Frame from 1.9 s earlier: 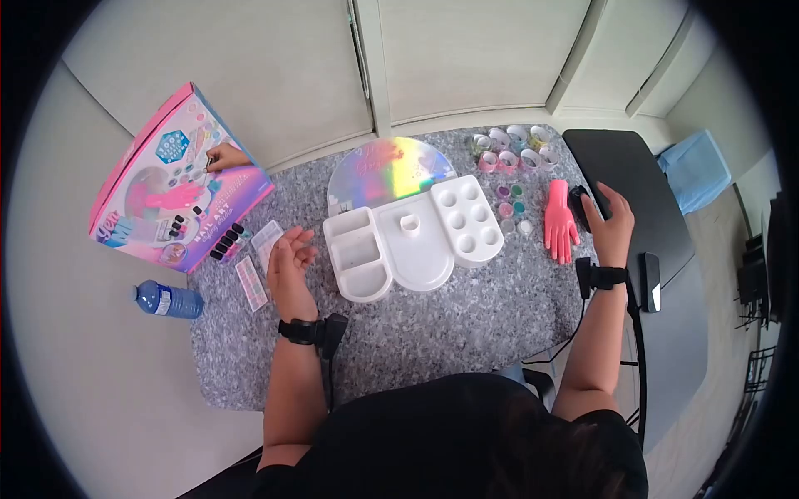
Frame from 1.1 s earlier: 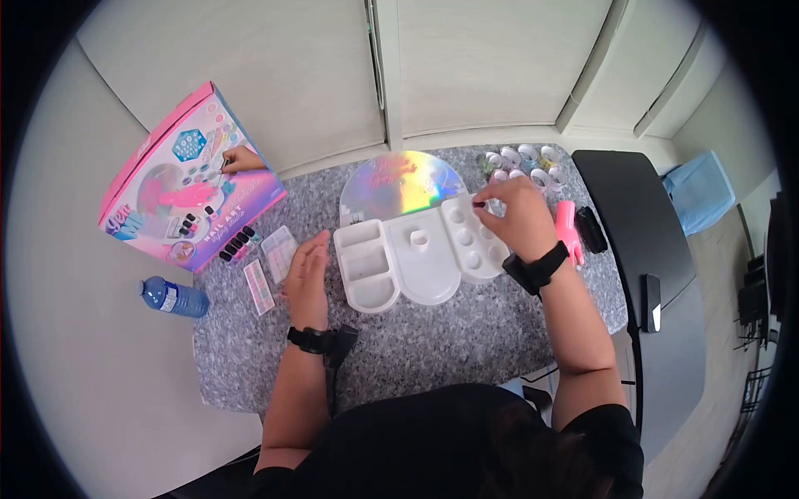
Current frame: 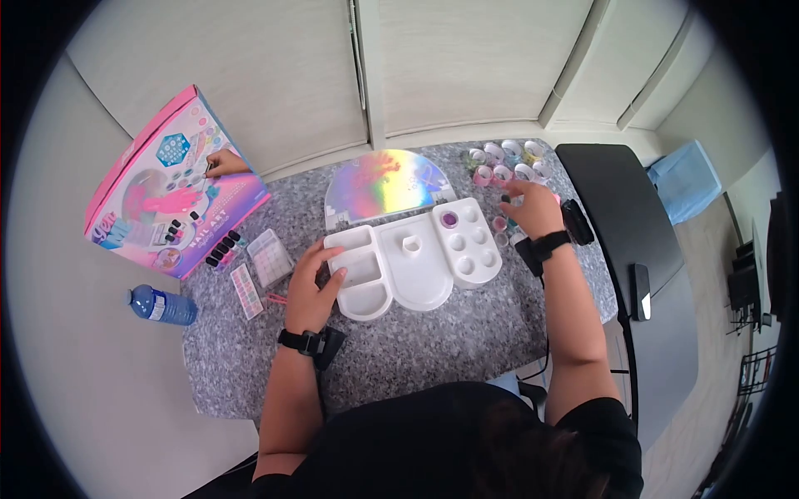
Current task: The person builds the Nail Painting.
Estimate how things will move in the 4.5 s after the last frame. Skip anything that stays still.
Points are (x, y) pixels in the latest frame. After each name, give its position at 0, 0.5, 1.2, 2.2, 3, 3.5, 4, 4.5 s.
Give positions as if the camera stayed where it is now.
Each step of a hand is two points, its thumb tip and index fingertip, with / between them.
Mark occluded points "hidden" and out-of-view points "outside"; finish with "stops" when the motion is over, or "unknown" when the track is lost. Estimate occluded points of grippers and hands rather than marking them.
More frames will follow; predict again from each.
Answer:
green glitter pot: (506, 198) (471, 211) stops
pink glitter pot: (499, 222) (499, 222) (499, 222) (461, 238) stops
teal glitter pot: hidden hidden hidden hidden (501, 211) (479, 235) stops
silver glitter pot: (501, 240) (501, 240) (501, 240) hidden hidden hidden (488, 251) (464, 265)
right hand: (502, 200)/(506, 189) (473, 217)/(475, 203) (501, 222)/(497, 205) (465, 243)/(466, 235) (500, 218)/(506, 204) (496, 235)/(492, 221) (494, 257)/(493, 236) (471, 274)/(465, 258)

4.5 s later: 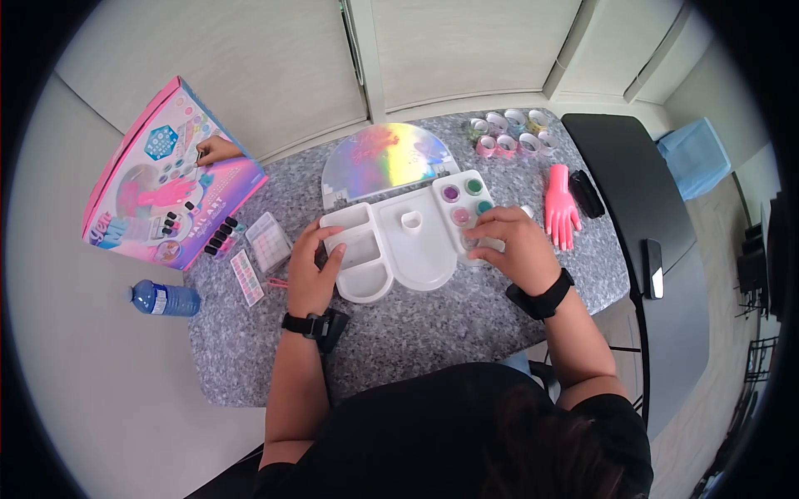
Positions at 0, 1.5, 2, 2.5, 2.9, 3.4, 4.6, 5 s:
silver glitter pot: (469, 241) (452, 255) stops
white glitter pot: (526, 211) (496, 232) (495, 233) (496, 233) (495, 231) hidden (477, 256) (477, 256)
white organizer tray: (416, 240) (416, 240) (416, 240) (416, 240) (416, 240) (416, 240) (403, 241) (399, 241)
lilac nail polish bottle: (212, 251) (212, 251) (212, 251) (212, 251) (212, 251) (212, 251) (322, 263) (322, 256)
left hand: (338, 244)/(335, 227) (338, 244)/(335, 226) (339, 244)/(335, 227) (338, 244)/(335, 227) (342, 244)/(337, 227) (326, 238)/(313, 210) (323, 268)/(317, 255) (285, 249)/(256, 222)
right hand: (476, 250)/(470, 233) (498, 239)/(498, 223) (497, 236)/(496, 224) (496, 236)/(497, 224) (501, 233)/(503, 219) (489, 260)/(475, 191) (461, 262)/(471, 200) (460, 262)/(471, 200)

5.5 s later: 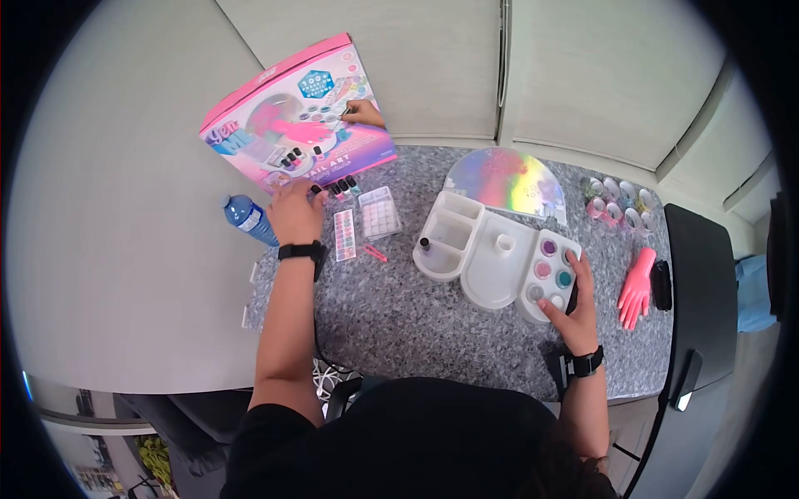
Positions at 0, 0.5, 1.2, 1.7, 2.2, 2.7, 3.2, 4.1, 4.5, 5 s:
pink nail polish bottle: (317, 191) (431, 244) stops
bright pink nail polish bottle: (337, 192) (337, 192) (337, 192) (334, 190) (441, 260) (443, 252) stops
pale nail polish bottle: (345, 188) (345, 188) (345, 188) (345, 188) (345, 188) (345, 188) (339, 188) (451, 258) stops
teal nail polish bottle: (353, 185) (353, 185) (353, 185) (353, 185) (353, 185) (353, 185) (353, 185) (353, 185) (350, 187) (379, 203)
left hand: (326, 194)/(318, 188) (435, 251)/(431, 239) (434, 252)/(435, 232) (339, 196)/(325, 185) (436, 266)/(442, 252) (438, 256)/(439, 240) (349, 188)/(341, 182) (451, 264)/(453, 251) (365, 180)/(358, 175) (382, 205)/(385, 198)

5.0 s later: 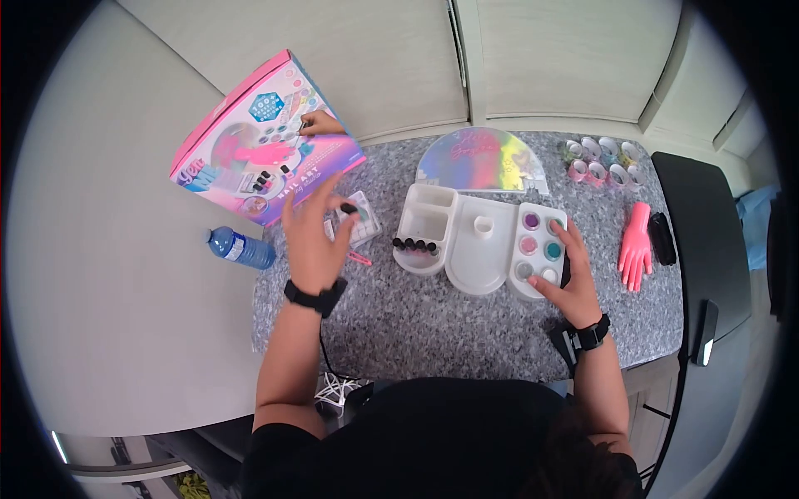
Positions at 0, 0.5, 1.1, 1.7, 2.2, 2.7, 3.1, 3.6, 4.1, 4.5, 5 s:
teal nail polish bottle: (348, 210) (408, 257) stops
greenish curled sticker strip: (573, 150) (573, 150) (573, 150) (560, 134) (521, 220) (453, 333) (451, 323) (448, 325) (438, 324) (438, 326) (443, 321)
lilac curled sticker strip: (591, 148) (591, 148) (591, 148) (576, 135) (455, 298) (460, 298) (449, 310) (433, 326) (430, 322) (426, 306) (446, 300)
left hand: (351, 211)/(352, 204) (408, 269)/(415, 258) (402, 282)/(399, 264) (374, 309)/(374, 297) (435, 349)/(437, 334) (438, 353)/(437, 337) (441, 345)/(436, 332) (424, 344)/(415, 339) (433, 350)/(417, 322) (435, 330)/(420, 294) (439, 338)/(436, 297)
right hand: (531, 279)/(553, 223) (531, 278)/(554, 221) (594, 187)/(601, 139) (574, 131)/(573, 133) (462, 334)/(457, 325) (477, 316)/(466, 308) (467, 338)/(459, 333) (477, 341)/(471, 338) (467, 337)/(459, 323) (463, 334)/(456, 327) (585, 191)/(586, 167)

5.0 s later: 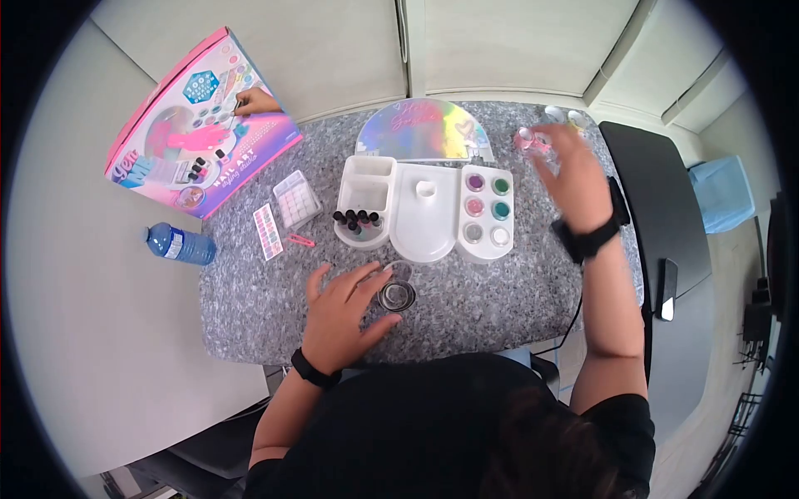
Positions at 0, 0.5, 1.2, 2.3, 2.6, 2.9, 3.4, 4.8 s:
bluish curled sticker strip: (554, 115) (553, 117) (460, 293) (454, 293) (431, 297) (386, 287) (373, 293) hidden
yellow curled sticker strip: (578, 121) (551, 170) (481, 273) (484, 274) (484, 274) (484, 274) (484, 274) hidden
left hand: (394, 315)/(387, 272) (364, 315)/(352, 281) (403, 313)/(393, 272) (409, 314)/(406, 275) (409, 318)/(417, 298) (366, 312)/(363, 304) (378, 317)/(367, 274) (399, 295)/(388, 258)
right hand: (535, 153)/(535, 130) (563, 118)/(562, 118) (481, 304)/(476, 299) (462, 316)/(460, 305) (451, 311)/(442, 305) (434, 311)/(421, 307) (423, 314)/(407, 298) (440, 309)/(429, 293)

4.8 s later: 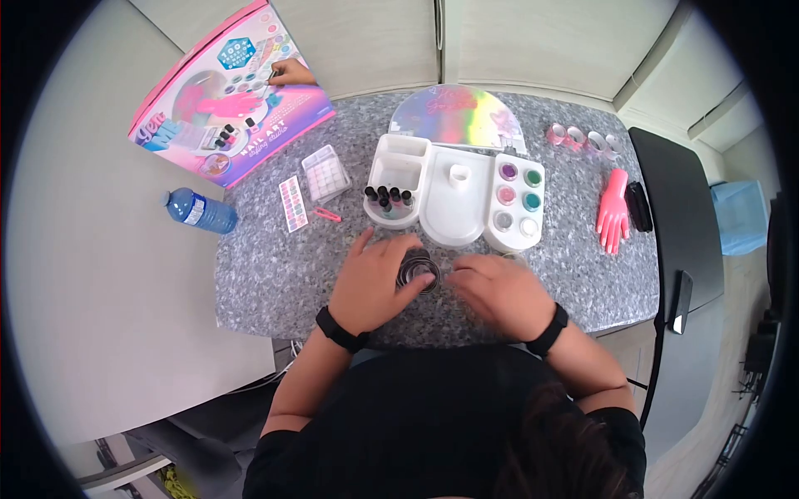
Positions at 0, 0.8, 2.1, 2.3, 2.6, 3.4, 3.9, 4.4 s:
greenish curled sticker strip: (417, 268) (433, 275) (415, 283) (416, 284) (412, 283) (411, 270) (412, 275) (406, 270)
yellow curled sticker strip: hidden (432, 261) (393, 280) (382, 272) (421, 256) (420, 275) (420, 287) (428, 292)
left hand: (425, 277)/(417, 239) (412, 288)/(407, 274) (401, 308)/(382, 272) (391, 295)/(376, 269) (426, 303)/(413, 253) (411, 300)/(413, 279) (403, 301)/(395, 287) (404, 293)/(392, 286)
right hand: (464, 294)/(455, 277) (471, 295)/(455, 289) (444, 299)/(435, 282) (441, 300)/(439, 290) (442, 295)/(437, 289) (442, 291)/(435, 256) (446, 279)/(439, 264) (444, 298)/(445, 297)

